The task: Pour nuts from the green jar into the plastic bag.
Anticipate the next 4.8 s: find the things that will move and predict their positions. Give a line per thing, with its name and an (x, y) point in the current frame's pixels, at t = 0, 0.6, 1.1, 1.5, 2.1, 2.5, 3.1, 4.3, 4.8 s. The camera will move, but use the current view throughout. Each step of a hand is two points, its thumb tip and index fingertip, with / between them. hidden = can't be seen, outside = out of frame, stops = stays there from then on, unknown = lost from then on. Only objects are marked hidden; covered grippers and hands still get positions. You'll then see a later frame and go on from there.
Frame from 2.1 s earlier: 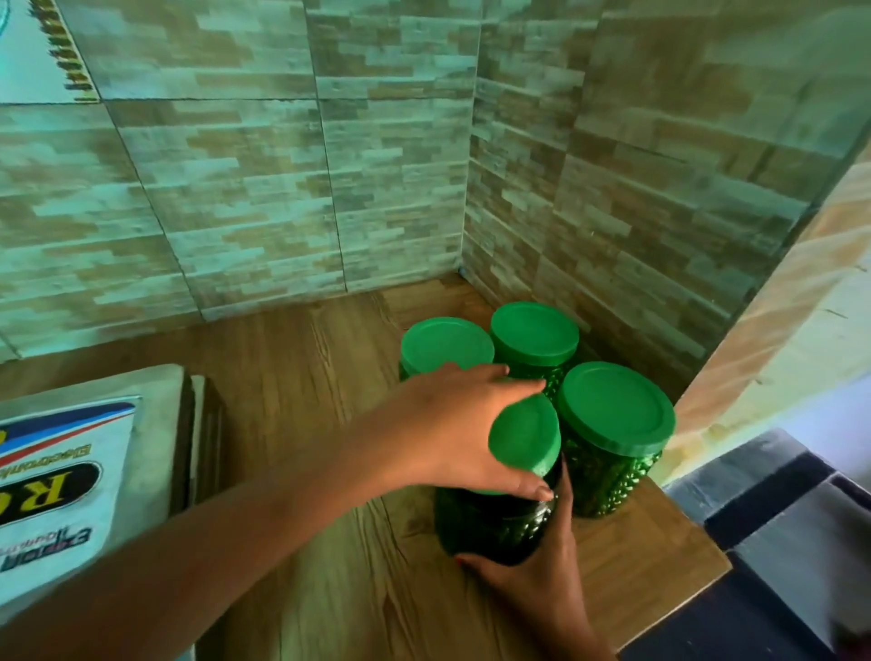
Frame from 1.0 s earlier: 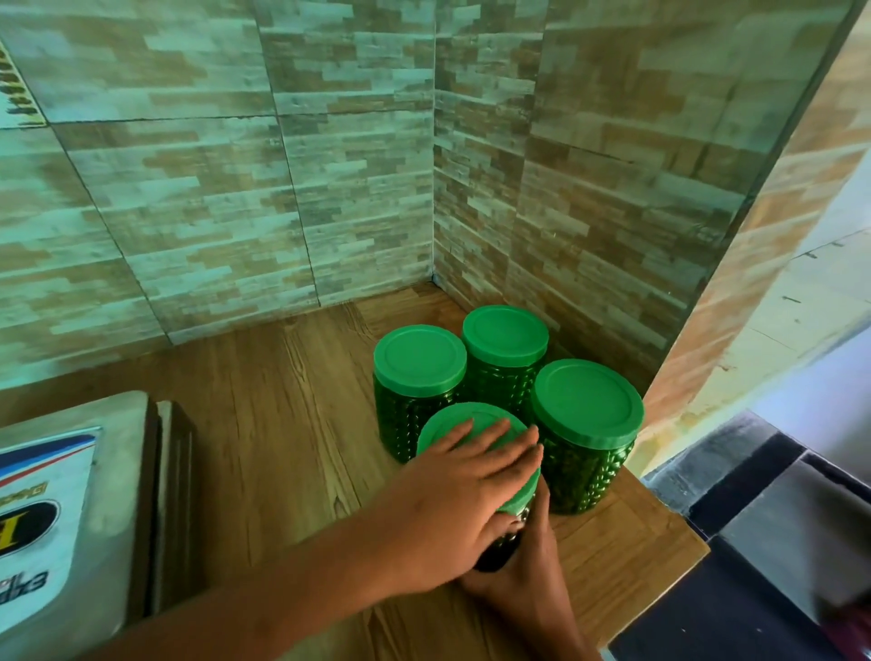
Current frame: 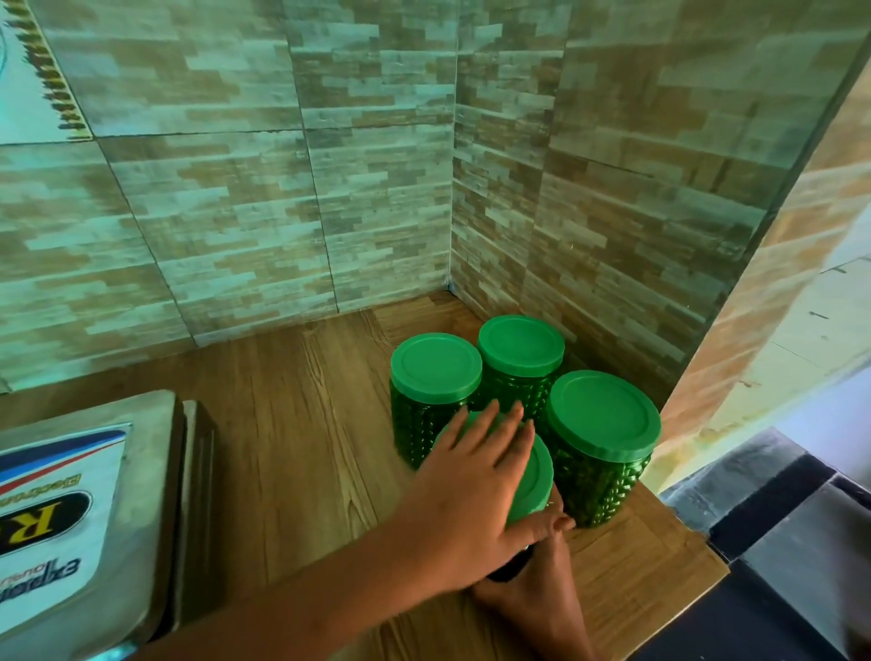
large green jar lid: (504, 463) (503, 457) (504, 458) (499, 452) (499, 454) (485, 462) stops
large green textured jar: (504, 542) (507, 535) (505, 535) (508, 535) (508, 534) (482, 513) stops
left hand: (564, 502)/(532, 416) (554, 500)/(524, 438) (558, 504)/(551, 415) (553, 504)/(555, 428) (538, 499)/(543, 441) (393, 584)/(410, 517) outside outside outside
right hand: (445, 567)/(519, 460) (449, 561)/(536, 456) (451, 560)/(537, 464) (455, 555)/(540, 468) (460, 557)/(549, 472) (412, 636)/(486, 553) outside outside outside

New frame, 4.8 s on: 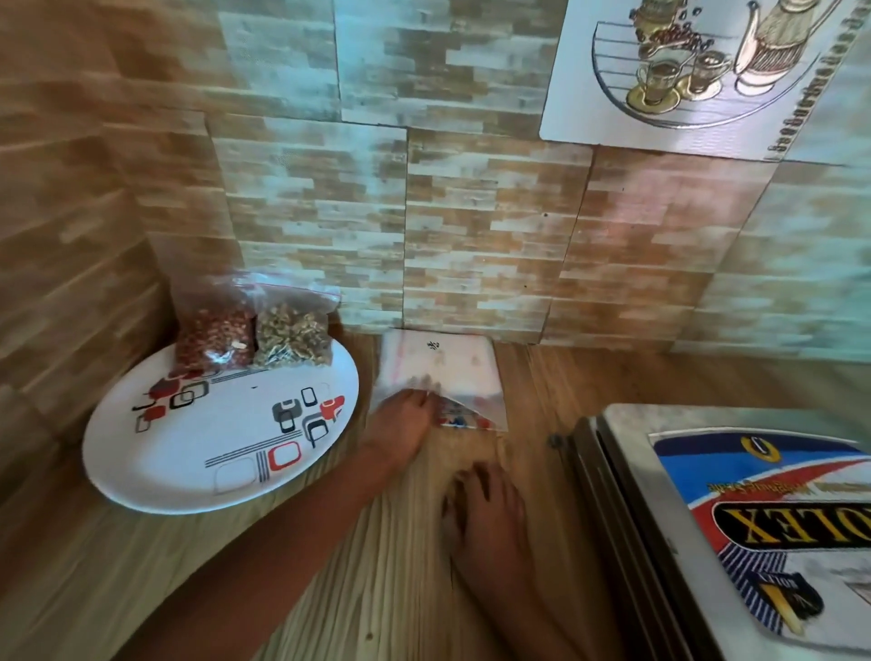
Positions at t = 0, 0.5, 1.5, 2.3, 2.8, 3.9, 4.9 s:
clear plastic zip bag: hidden hidden (423, 491) (528, 632) outside outside outside
left hand: (426, 413)/(431, 399) (417, 386)/(420, 379) (445, 461)/(453, 445) outside/(512, 638) outside outside outside
right hand: (453, 506)/(458, 492) (451, 504)/(457, 483) (487, 474)/(486, 458) (624, 617)/(633, 615) outside outside outside

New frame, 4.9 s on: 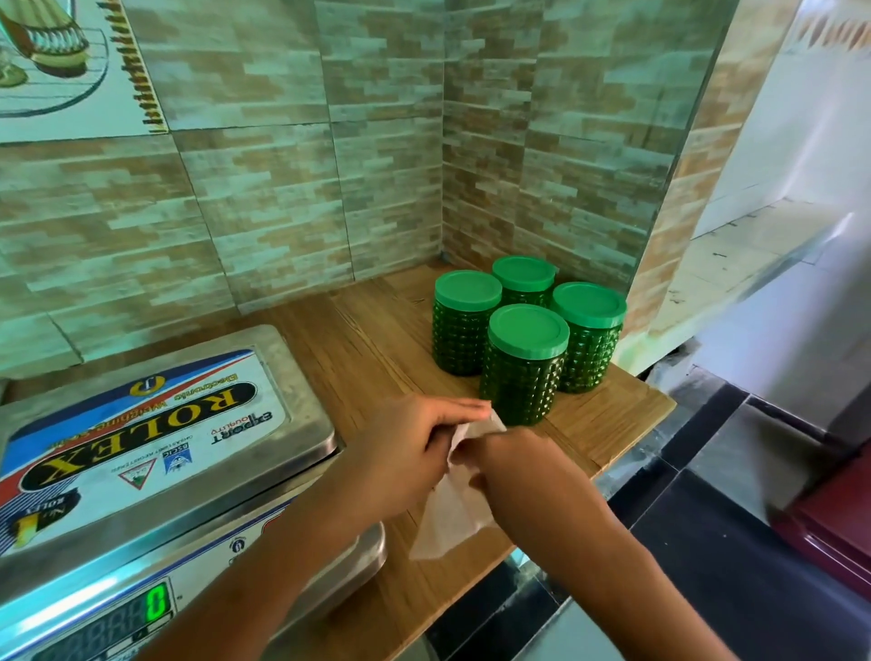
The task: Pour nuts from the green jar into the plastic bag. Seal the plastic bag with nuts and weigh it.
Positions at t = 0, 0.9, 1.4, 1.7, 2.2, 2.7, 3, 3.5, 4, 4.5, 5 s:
small green textured jar: (464, 333) (464, 333) (464, 333) (464, 333) (464, 333) (466, 331) (461, 338) (430, 344) (428, 359) stops
small green jar lid: (468, 289) (468, 289) (468, 289) (468, 289) (468, 289) (466, 286) (459, 293) (431, 297) stops
clear plastic zip bag: (456, 491) (426, 461) (404, 391) (402, 404) (413, 406) (404, 416) stops
left hand: (461, 425)/(492, 397) (406, 388)/(438, 370) (390, 325)/(400, 314) (380, 322)/(387, 302) (421, 303)/(432, 284) (432, 282)/(442, 274) (430, 281)/(439, 269) (442, 280)/(421, 256) (447, 309)/(428, 275) (462, 289)/(415, 265) (432, 331)/(417, 269)
right hand: (470, 472)/(443, 450) (428, 446)/(411, 432) (428, 368)/(417, 363) (442, 398)/(423, 386) (448, 384)/(424, 357) (462, 310)/(451, 260) (453, 320)/(439, 255) (449, 328)/(427, 256) (452, 340)/(428, 290) (449, 341)/(420, 292) (452, 339)/(419, 299)

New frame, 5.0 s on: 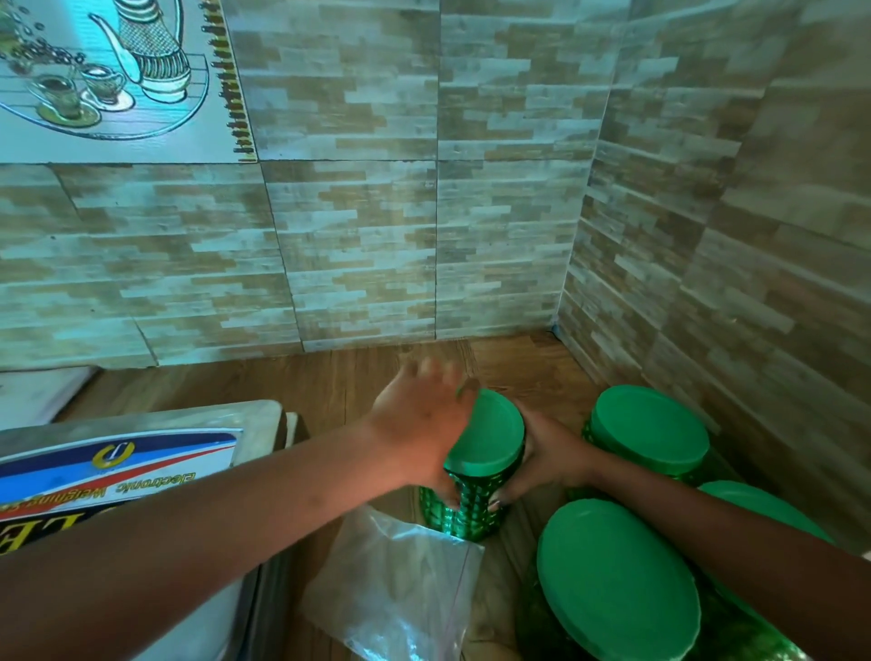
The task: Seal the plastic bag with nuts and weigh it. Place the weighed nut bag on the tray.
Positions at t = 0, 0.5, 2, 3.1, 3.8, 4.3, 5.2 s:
small green textured jar: (468, 487) (469, 487) (469, 474) (466, 466) (504, 377) (495, 382) (519, 398)
small green jar lid: (478, 431) (475, 429) (399, 337) (363, 437) stops
clear plastic zip bag: (397, 590) (397, 590) (397, 590) (387, 569) (382, 569) (421, 453) (411, 429)
brown nuts: hidden hidden (466, 445) (459, 443) (495, 362) (478, 393) hidden
left hand: (461, 490)/(475, 380) (440, 474)/(442, 427) (450, 352)/(389, 351) outside/(450, 656) (425, 632)/(446, 592) (408, 482)/(420, 440) (404, 445)/(408, 387)
right hand: (489, 510)/(478, 411) (493, 506)/(478, 407) (494, 511)/(479, 407) (488, 508)/(472, 404) (487, 441)/(517, 304) (489, 487)/(487, 313) (494, 510)/(477, 345)

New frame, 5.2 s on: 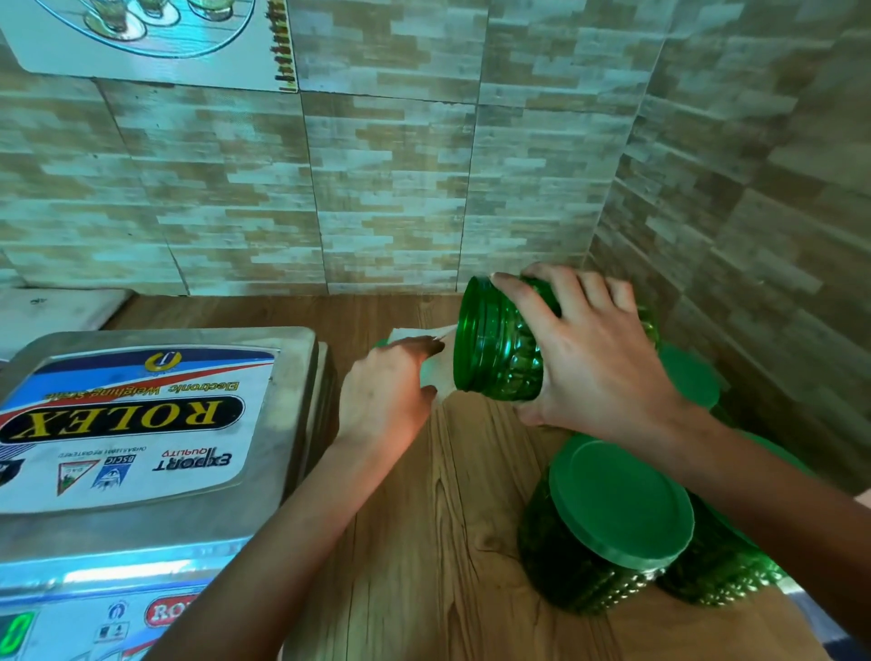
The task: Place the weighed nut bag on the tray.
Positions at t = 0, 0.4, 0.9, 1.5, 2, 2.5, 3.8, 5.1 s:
small green textured jar: (544, 339) (553, 340) (557, 338) (548, 341) (546, 348) (548, 346) (553, 346) (509, 439)
clear plastic zip bag: (435, 365) (442, 367) (457, 377) (452, 393) (444, 451) (446, 448) (448, 438) (410, 485)
brown nuts: hidden hidden hidden hidden hidden (438, 471) (441, 462) (405, 520)
left hand: (432, 373)/(439, 321) (427, 381)/(445, 336) (455, 382)/(451, 374) (453, 397)/(464, 389) (457, 414)/(463, 399) (457, 410)/(449, 362) (449, 402)/(444, 358) (398, 504)/(408, 483)
right hand: (516, 432)/(513, 280) (522, 432)/(522, 282) (531, 419)/(514, 277) (544, 414)/(491, 294) (549, 409)/(490, 305) (555, 413)/(494, 302) (527, 417)/(481, 285) (461, 451)/(425, 405)

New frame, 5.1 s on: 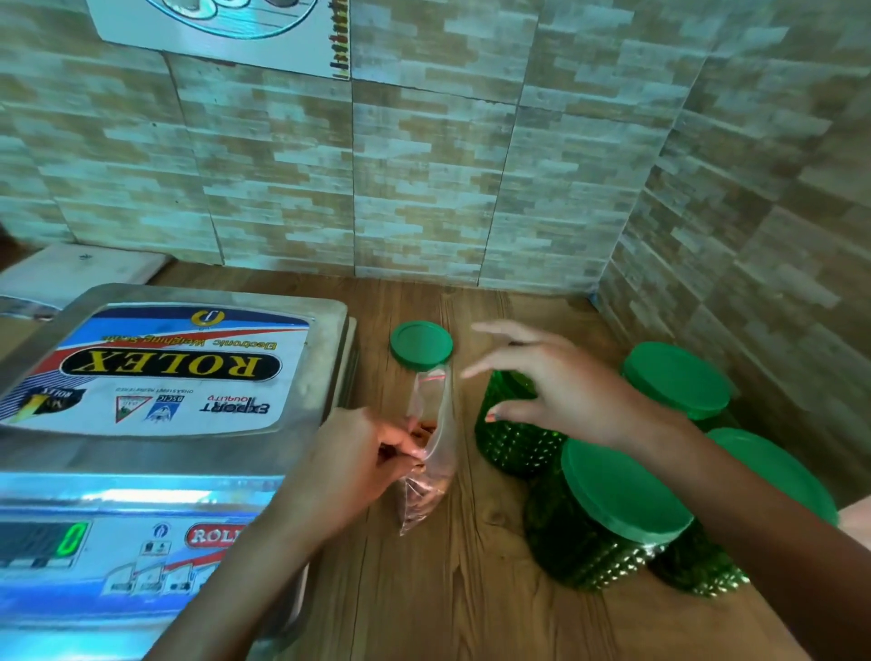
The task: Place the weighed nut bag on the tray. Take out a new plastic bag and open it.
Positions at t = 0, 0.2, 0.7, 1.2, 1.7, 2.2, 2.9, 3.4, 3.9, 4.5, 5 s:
clear plastic zip bag: (429, 452) (410, 498) (393, 539) (392, 596) (399, 603) (403, 597) (402, 600) (397, 603) (395, 603) stops
brown nuts: (425, 480) (404, 530) (386, 571) (384, 631) (395, 630) (401, 627) (398, 632) stops
left hand: (420, 464)/(430, 446) (391, 517)/(404, 498) (336, 530)/(347, 512) (336, 566)/(352, 553) (327, 560)/(330, 560) (341, 574)/(348, 552) (361, 563)/(367, 551) (361, 566)/(368, 553) (369, 561)/(373, 562) stops
right hand: (484, 420)/(454, 375) (451, 458)/(409, 431) (472, 508)/(462, 500) (476, 583)/(456, 567) (480, 580)/(477, 566) (464, 582)/(469, 561) (449, 575)/(449, 563) (442, 578)/(439, 565) (423, 568)/(429, 564) (423, 558)/(420, 556) (409, 561)/(404, 562)

